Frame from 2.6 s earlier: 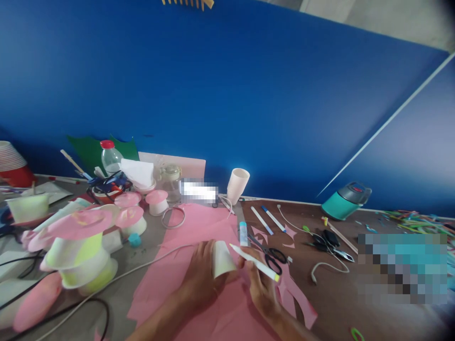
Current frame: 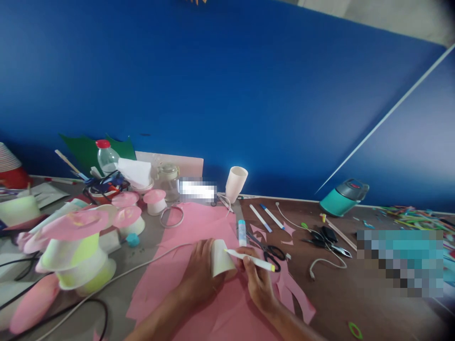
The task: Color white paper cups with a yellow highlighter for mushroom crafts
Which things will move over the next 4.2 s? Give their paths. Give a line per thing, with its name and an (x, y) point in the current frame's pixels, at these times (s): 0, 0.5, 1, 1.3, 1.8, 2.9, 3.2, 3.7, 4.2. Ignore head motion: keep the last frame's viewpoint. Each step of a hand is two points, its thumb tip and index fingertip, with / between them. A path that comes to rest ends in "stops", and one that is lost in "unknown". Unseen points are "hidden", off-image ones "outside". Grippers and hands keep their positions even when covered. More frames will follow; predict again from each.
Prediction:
white highlighter with yellow end: (251, 260) (252, 262) (249, 261) (247, 262) (250, 264) (253, 266) (252, 267) stops
right hand: (247, 257)/(237, 254) (249, 258)/(238, 257) (245, 259)/(234, 255) (243, 261)/(234, 254) (246, 263)/(235, 258) (250, 262)/(237, 260) (248, 265)/(237, 263) stops

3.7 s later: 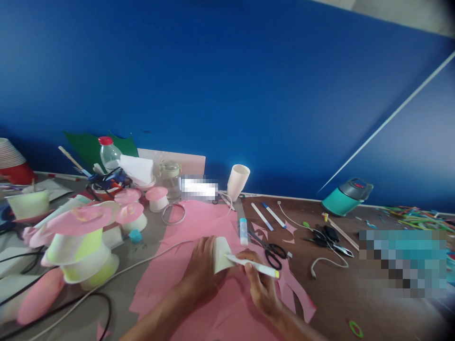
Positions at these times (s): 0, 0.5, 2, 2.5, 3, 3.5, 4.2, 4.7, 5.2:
white highlighter with yellow end: (254, 265) (252, 267) (260, 258) (256, 263) (253, 270) (249, 273) (256, 267) (255, 265) (254, 264)
left hand: (224, 266)/(220, 243) (226, 265)/(220, 243) (222, 267)/(219, 242) (226, 266)/(220, 242) (227, 265)/(220, 242) (228, 266)/(211, 233) (225, 265)/(217, 235) stops
right hand: (250, 263)/(238, 260) (246, 264)/(236, 261) (256, 257)/(243, 250) (254, 259)/(241, 260) (243, 261)/(238, 251) (241, 263)/(236, 253) (251, 266)/(242, 258) (248, 264)/(240, 256) (246, 263)/(238, 255)

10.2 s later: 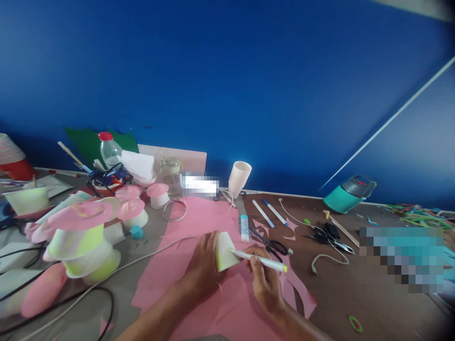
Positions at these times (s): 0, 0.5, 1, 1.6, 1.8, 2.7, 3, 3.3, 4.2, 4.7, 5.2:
white highlighter with yellow end: (259, 260) (261, 260) (259, 256) (257, 265) (256, 265) (253, 275) (255, 272) (254, 269) (250, 257) stops
left hand: (225, 262)/(221, 233) (227, 260)/(222, 234) (226, 261)/(221, 233) (223, 262)/(220, 233) (223, 262)/(220, 233) (223, 262)/(220, 233) (223, 262)/(219, 233) (223, 260)/(212, 230) (224, 254)/(211, 226) stops
right hand: (255, 256)/(245, 256) (256, 255)/(246, 256) (254, 253)/(245, 252) (250, 261)/(240, 258) (249, 262)/(239, 258) (245, 271)/(237, 264) (249, 271)/(239, 260) (248, 265)/(241, 254) (241, 259)/(241, 243) (240, 254)/(240, 241) (240, 252)/(240, 240)

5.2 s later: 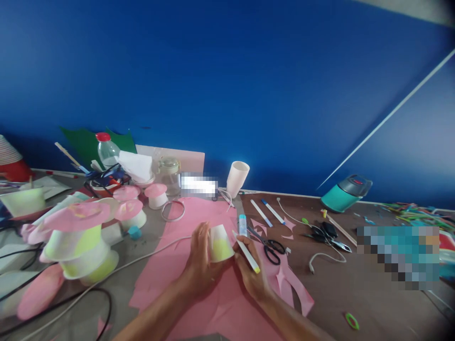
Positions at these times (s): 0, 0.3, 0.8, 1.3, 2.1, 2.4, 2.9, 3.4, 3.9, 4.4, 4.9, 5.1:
white highlighter with yellow end: (247, 253) (248, 254) (255, 263) (255, 262) (256, 260) (256, 261) (254, 262) (255, 260) (257, 258) (255, 258) (256, 261) (257, 262)
left hand: (225, 257)/(207, 225) (223, 256)/(210, 225) (215, 256)/(215, 228) stops
right hand: (238, 252)/(238, 240) (242, 252)/(240, 242) (250, 260)/(238, 253) (250, 259)/(239, 253) (252, 258)/(240, 253) (250, 258)/(239, 252) (248, 259)/(237, 252) (248, 258)/(238, 253) (252, 257)/(241, 251) (250, 255)/(239, 249) (251, 258)/(240, 253) (251, 260)/(239, 256)

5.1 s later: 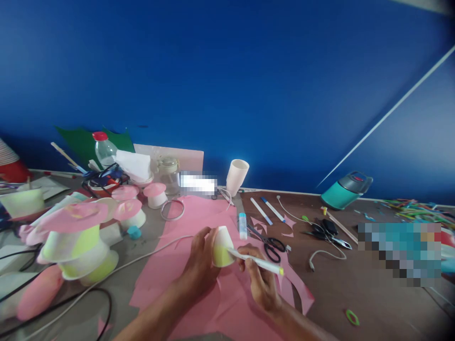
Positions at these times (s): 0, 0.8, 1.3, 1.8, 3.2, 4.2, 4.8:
white highlighter with yellow end: (257, 260) (256, 261) (259, 259) (258, 258) (244, 253) (244, 271) (244, 271)
left hand: (215, 255)/(216, 229) (215, 256)/(216, 229) (215, 256)/(217, 229) (215, 256)/(217, 229) (221, 254)/(208, 225) (225, 251)/(223, 261) (224, 251)/(223, 250)
right hand: (250, 258)/(239, 255) (249, 259)/(238, 254) (251, 255)/(241, 253) (251, 255)/(241, 253) (239, 255)/(238, 237) (241, 272)/(233, 260) (240, 269)/(233, 258)

